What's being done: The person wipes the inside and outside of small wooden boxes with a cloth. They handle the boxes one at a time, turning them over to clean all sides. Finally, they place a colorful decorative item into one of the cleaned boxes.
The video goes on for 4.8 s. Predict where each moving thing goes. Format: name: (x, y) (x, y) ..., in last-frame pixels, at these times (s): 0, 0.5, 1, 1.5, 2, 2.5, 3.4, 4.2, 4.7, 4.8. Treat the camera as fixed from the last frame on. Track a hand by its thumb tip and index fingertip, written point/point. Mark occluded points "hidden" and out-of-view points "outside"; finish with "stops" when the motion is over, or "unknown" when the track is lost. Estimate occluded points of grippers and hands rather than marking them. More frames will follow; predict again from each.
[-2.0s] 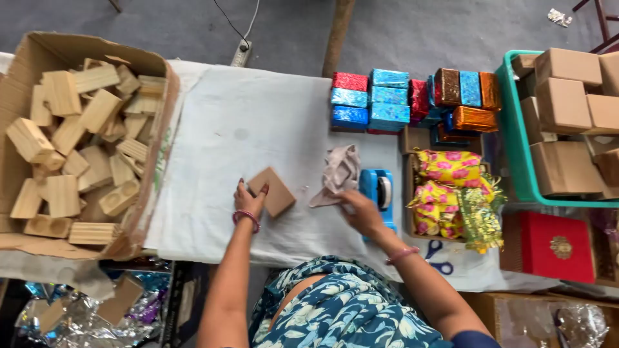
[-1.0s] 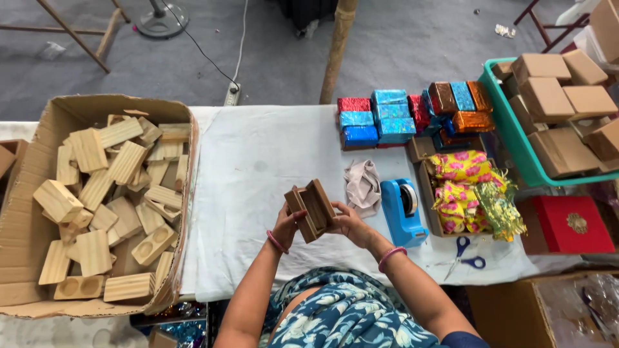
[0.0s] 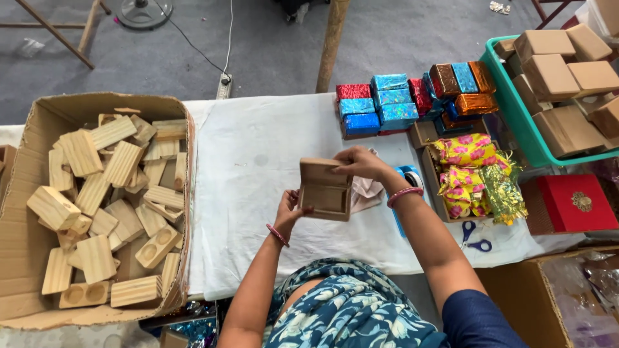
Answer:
small hinged wooden box: (325, 189) (311, 191) (307, 202) (304, 189) (313, 187) (315, 188) (318, 184) (316, 187) stops
pale pink cloth: (366, 189) (361, 172) (301, 176) (321, 173) (317, 176) (315, 195) (306, 195) (311, 187) (327, 193) (332, 199)
left hand: (312, 206)/(298, 191) (308, 211)/(286, 188) (301, 205)/(289, 188) stops
right hand: (334, 172)/(332, 164) (362, 181)/(347, 162) (310, 184)/(295, 169) (326, 198)/(316, 182) (317, 197)/(311, 186) (312, 207)/(305, 198) (314, 196)/(310, 187) (313, 201)/(304, 189) (312, 210)/(314, 204) (306, 213)/(305, 199)

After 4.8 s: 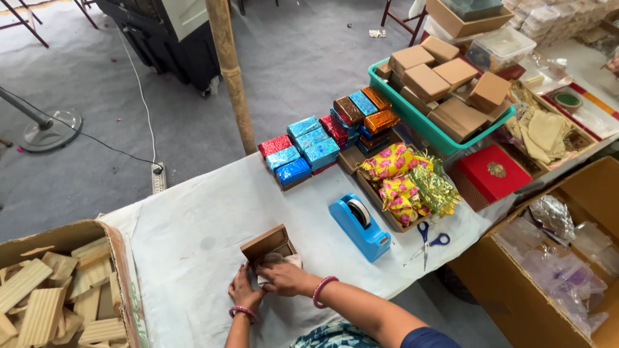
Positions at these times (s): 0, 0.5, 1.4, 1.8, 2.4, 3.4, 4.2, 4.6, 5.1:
small hinged wooden box: (269, 253) (271, 247) (265, 242) (270, 244) (267, 239) (237, 229) (251, 226) (251, 226) (275, 235)
pale pink cloth: (280, 265) (277, 276) (278, 226) (295, 229) (294, 214) (274, 258) (285, 259) (282, 256) (294, 248)
yellow pouch with pink flowers: (388, 161) (388, 161) (388, 161) (388, 161) (388, 161) (392, 162) (512, 117) (395, 159) (395, 157)
left hand: (271, 283)/(248, 259) (280, 290)/(267, 270) (254, 226)/(259, 219) (266, 232)/(263, 227) (290, 232)/(285, 226) (246, 237)/(238, 227) (260, 235)/(252, 225) (261, 238)/(253, 228) (273, 238)/(278, 231)
right hand: (266, 283)/(261, 269) (285, 278)/(274, 269) (261, 232)/(260, 211) (279, 229)/(276, 211) (303, 208)/(295, 207) (365, 176)/(373, 175) (433, 122)/(477, 105) (368, 176)/(381, 162) (278, 210)/(274, 192)

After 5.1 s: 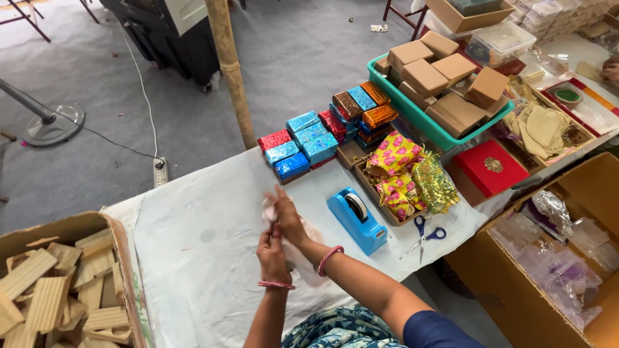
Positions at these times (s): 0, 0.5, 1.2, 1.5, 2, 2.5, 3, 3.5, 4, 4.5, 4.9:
small hinged wooden box: (276, 228) (262, 239) (265, 250) (270, 253) (277, 248) (276, 252) (271, 245) (267, 245) (269, 250) (266, 250) (262, 251)
pale pink cloth: (295, 242) (287, 291) (278, 257) (288, 254) (290, 257) (290, 250) (295, 257) stops
shiny gold pouch: (435, 183) (435, 183) (435, 183) (435, 183) (435, 183) (435, 183) (472, 252) (507, 219) (431, 166) (427, 167) (492, 202)
left hand: (274, 231)/(279, 225) (278, 258)/(281, 245) (281, 282)/(260, 262) (281, 284)/(253, 261) (279, 282)/(257, 259) (284, 284)/(253, 260) (282, 279)/(256, 256) (279, 279)/(255, 256) (280, 281)/(257, 262) (279, 283)/(257, 264) (275, 280)/(255, 265)
right hand: (279, 204)/(276, 186) (288, 254)/(275, 264) (269, 254)/(268, 256) (280, 285)/(276, 265) (278, 280)/(269, 267) (276, 262)/(274, 255) (416, 214)/(450, 214) (498, 214)/(506, 212) (384, 176)/(385, 162) (453, 167)/(461, 163) (445, 141)/(453, 130)

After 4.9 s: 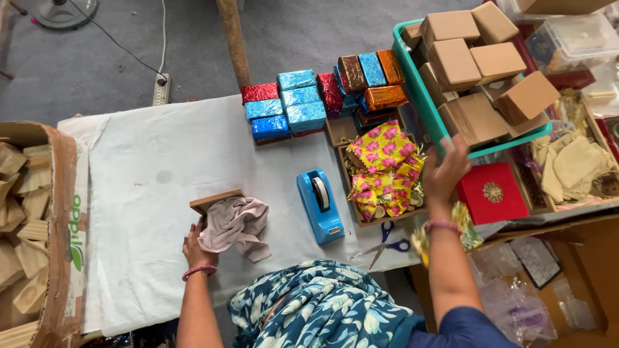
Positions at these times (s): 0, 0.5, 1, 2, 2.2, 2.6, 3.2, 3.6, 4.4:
small hinged wooden box: (215, 207) (211, 209) (213, 208) (227, 216) (227, 216) (233, 214) (224, 211) stops
pale pink cloth: (237, 226) (237, 226) (237, 226) (243, 219) (253, 217) (228, 227) (215, 217) (228, 215) (244, 212)
left hand: (219, 238)/(203, 218) (220, 237)/(204, 219) (222, 238)/(207, 221) (225, 247)/(198, 215) (226, 249)/(202, 215) (222, 240)/(208, 216) (226, 244)/(203, 215) stops
right hand: (430, 151)/(445, 140) (406, 204)/(419, 202) (404, 172)/(414, 168) (239, 240)/(240, 228) (239, 238)/(236, 230) (218, 236)/(210, 231) (209, 227)/(215, 208) (223, 225)/(226, 215) (232, 228)/(230, 221)

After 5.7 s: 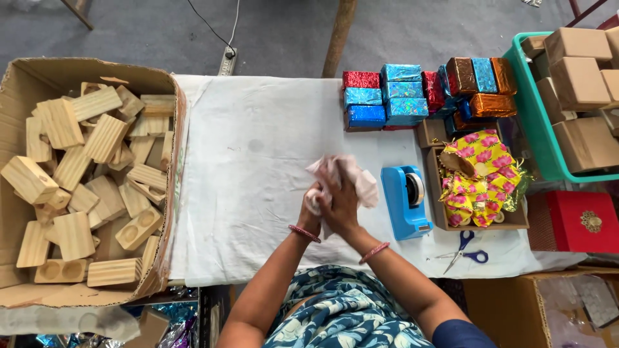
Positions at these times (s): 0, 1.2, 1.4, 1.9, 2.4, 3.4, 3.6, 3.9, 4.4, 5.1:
small hinged wooden box: (324, 193) (320, 186) (318, 188) (304, 173) (307, 180) (335, 197) (335, 206) (340, 220) (333, 203) (323, 194)
pale pink cloth: (343, 184) (339, 168) (331, 189) (324, 168) (328, 169) (347, 167) (365, 153) (354, 164) (346, 168) (334, 167)
left hand: (329, 189)/(334, 183) (305, 186)/(317, 179) (301, 185)/(314, 176) (289, 179)/(316, 162) (332, 197)/(327, 170) (340, 203)/(333, 181) (341, 212)/(334, 188) (341, 205)/(340, 197) (323, 188)/(329, 184) (322, 189)/(323, 178)
right hand: (317, 194)/(322, 171) (337, 156)/(335, 150) (309, 181)/(306, 166) (313, 187)/(310, 168) (343, 155)/(335, 142) (351, 142)/(346, 143) (390, 124)/(381, 132) (389, 146)/(379, 143) (342, 164)/(346, 161) (337, 162)/(330, 154)

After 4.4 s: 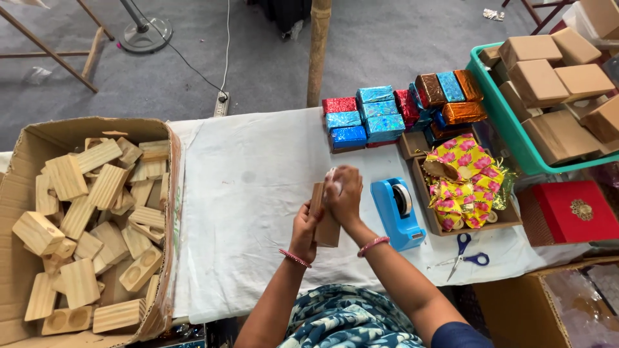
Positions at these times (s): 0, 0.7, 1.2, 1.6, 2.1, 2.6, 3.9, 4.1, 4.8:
small hinged wooden box: (325, 217) (314, 209) (307, 200) (306, 217) (308, 195) (305, 195) (289, 215) (283, 209) (332, 185)
pale pink cloth: (333, 182) (320, 181) (323, 189) (317, 203) (305, 212) (297, 214) (311, 188) (309, 203) (362, 197)
left hand: (314, 203)/(320, 200) (312, 204)/(313, 194) (324, 229)/(314, 213) (278, 205)/(299, 195) (288, 206)/(306, 197) (275, 204)/(298, 191) (309, 223)/(304, 212) (306, 213)/(302, 204) (318, 192)/(319, 189)
right hand: (328, 178)/(331, 175) (321, 177)/(314, 170) (331, 181)/(324, 182) (324, 195)/(321, 200) (300, 219)/(296, 207) (291, 219)/(286, 202) (306, 190)/(302, 182) (285, 227)/(282, 213) (345, 208)/(342, 189)

